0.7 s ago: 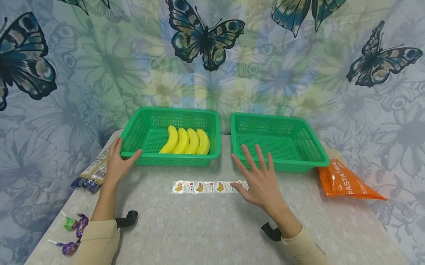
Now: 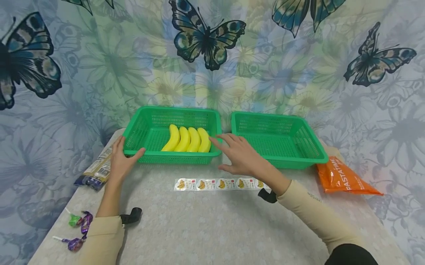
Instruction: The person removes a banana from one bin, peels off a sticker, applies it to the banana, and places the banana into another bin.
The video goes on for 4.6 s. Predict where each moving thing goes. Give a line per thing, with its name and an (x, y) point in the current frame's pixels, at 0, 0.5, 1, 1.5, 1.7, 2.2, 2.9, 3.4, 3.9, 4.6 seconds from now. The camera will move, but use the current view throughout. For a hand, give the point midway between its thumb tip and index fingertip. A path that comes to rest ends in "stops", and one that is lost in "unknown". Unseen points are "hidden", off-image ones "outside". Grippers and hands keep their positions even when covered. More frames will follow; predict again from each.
right hand: (208, 154) (190, 136) (174, 121) (168, 123) (168, 122) (167, 122) (167, 134) (164, 136) (165, 136) (170, 126)

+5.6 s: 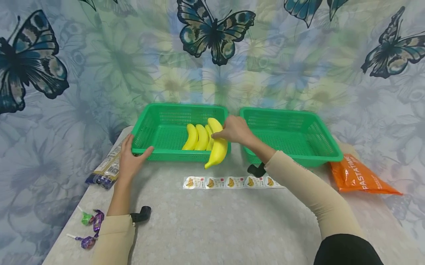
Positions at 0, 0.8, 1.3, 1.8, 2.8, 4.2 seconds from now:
yellow banana: (219, 144) (241, 197) (248, 221) (247, 225) stops
right hand: (215, 135) (232, 186) (238, 208) (237, 212) stops

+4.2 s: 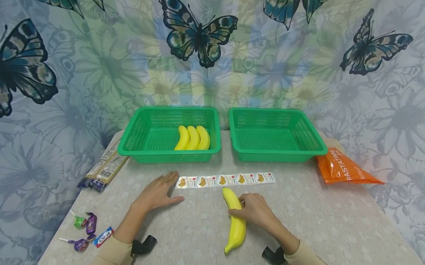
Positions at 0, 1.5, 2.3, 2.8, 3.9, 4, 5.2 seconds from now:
white sticker with banana picture: (187, 182) (187, 182) (187, 182) (187, 182) (186, 181) (187, 182) (221, 195)
right hand: (228, 209) (230, 208) (181, 183) (177, 183) (179, 177) (180, 177) (215, 188)

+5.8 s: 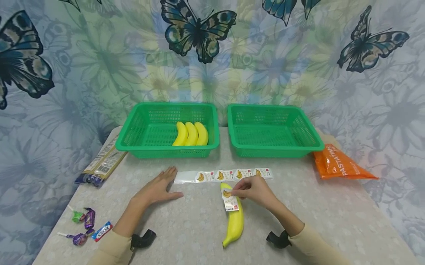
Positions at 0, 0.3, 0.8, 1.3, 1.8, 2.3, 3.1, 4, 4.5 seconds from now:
white sticker with banana picture: (230, 200) (233, 207) (233, 210) stops
right hand: (227, 193) (230, 199) (230, 202) stops

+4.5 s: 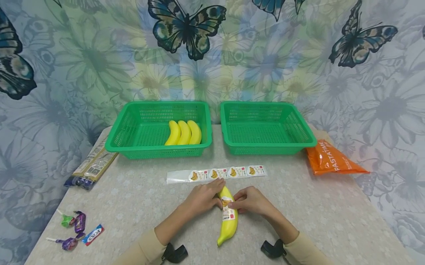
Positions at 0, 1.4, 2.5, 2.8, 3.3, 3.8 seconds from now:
yellow banana: (230, 215) (232, 212) (233, 212) (233, 212) (238, 207) (265, 178)
white sticker with banana picture: (228, 209) (230, 207) (231, 207) (231, 207) (237, 204) (263, 176)
left hand: (220, 193) (225, 149) (231, 129) stops
right hand: (225, 203) (226, 202) (226, 203) (225, 202) (232, 198) (256, 167)

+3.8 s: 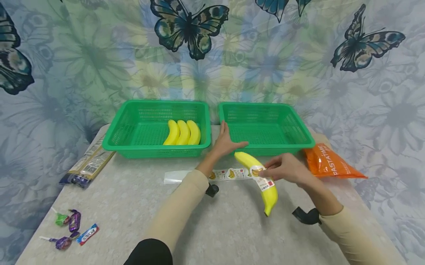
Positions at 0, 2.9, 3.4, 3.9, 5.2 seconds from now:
yellow banana: (264, 180) (279, 135) (282, 139) stops
white sticker with banana picture: (262, 178) (282, 137) stops
left hand: (230, 131) (229, 133) (230, 133) (230, 131) (138, 133)
right hand: (256, 169) (278, 133) (281, 127) (278, 128) (253, 129)

